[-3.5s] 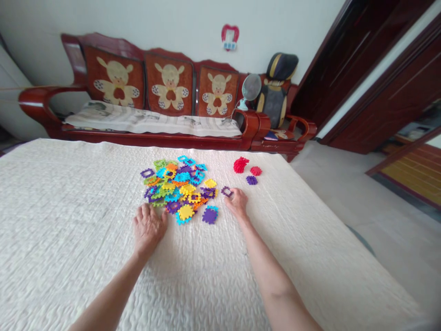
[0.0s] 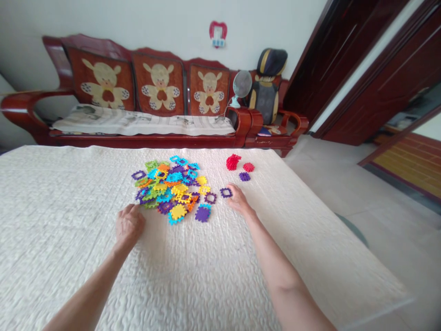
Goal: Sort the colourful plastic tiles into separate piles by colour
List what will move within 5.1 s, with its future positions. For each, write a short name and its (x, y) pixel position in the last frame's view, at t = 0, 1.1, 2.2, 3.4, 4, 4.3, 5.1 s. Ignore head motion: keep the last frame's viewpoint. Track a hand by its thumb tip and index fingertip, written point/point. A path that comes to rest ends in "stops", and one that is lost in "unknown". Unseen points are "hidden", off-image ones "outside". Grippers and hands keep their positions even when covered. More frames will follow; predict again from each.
purple square frame tile: (226, 192) (246, 174) stops
purple window grid tile: (194, 197) (194, 197) (194, 197) (194, 197) (197, 193) (210, 186) (217, 195)
right hand: (231, 198)/(225, 187) (244, 176)/(249, 172) (241, 179)/(248, 173) (230, 181)/(230, 176) (198, 196)/(195, 192) (214, 188)/(212, 187) (212, 197)/(223, 191)

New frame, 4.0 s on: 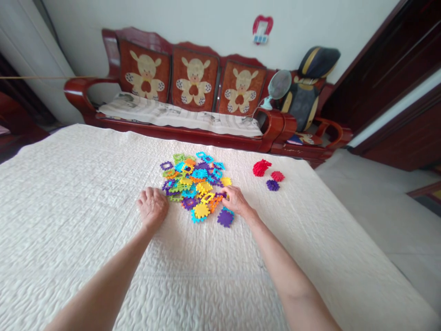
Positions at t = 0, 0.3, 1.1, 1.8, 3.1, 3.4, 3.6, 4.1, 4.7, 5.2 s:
purple window grid tile: (221, 195) (236, 190) (241, 201) (246, 204) (274, 184) stops
left hand: (162, 195)/(160, 195) (162, 196)/(159, 195) (162, 196)/(159, 194) (162, 196)/(160, 195) (161, 195)/(160, 195) (162, 195)/(159, 194) (161, 196)/(159, 193) (161, 199)/(165, 196) (183, 176)/(178, 169) (193, 194)/(189, 183)
right hand: (222, 198)/(219, 193) (240, 193)/(238, 192) (236, 202)/(247, 198) (245, 208)/(252, 198) (273, 186)/(280, 181) (266, 194)/(273, 186) (251, 203)/(257, 193) (235, 209)/(238, 204) stops

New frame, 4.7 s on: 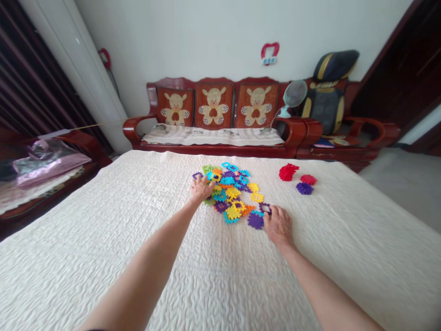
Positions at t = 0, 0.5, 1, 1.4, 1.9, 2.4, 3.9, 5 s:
heap of mixed-colour plastic tiles: (227, 190) (228, 194) (228, 197) (227, 197) (227, 196) (226, 196) (228, 197) (229, 201)
left hand: (213, 183)/(208, 178) (223, 198)/(219, 190) (213, 203)/(211, 199) (212, 205)/(211, 204) (211, 203)/(211, 201) (210, 194)/(211, 191) (204, 189)/(200, 185) (204, 188)/(207, 187)
right hand: (267, 212)/(269, 208) (267, 212)/(269, 208) (266, 212)/(269, 208) (266, 213)/(268, 209) (266, 214)/(268, 209) (267, 214)/(269, 208) (268, 215)/(270, 208) (222, 167)/(223, 165)

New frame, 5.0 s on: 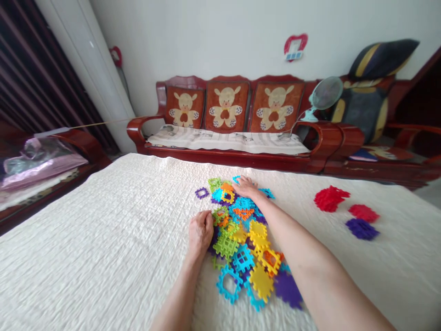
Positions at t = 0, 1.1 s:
right hand: (233, 183)/(235, 180) (222, 218)/(220, 207)

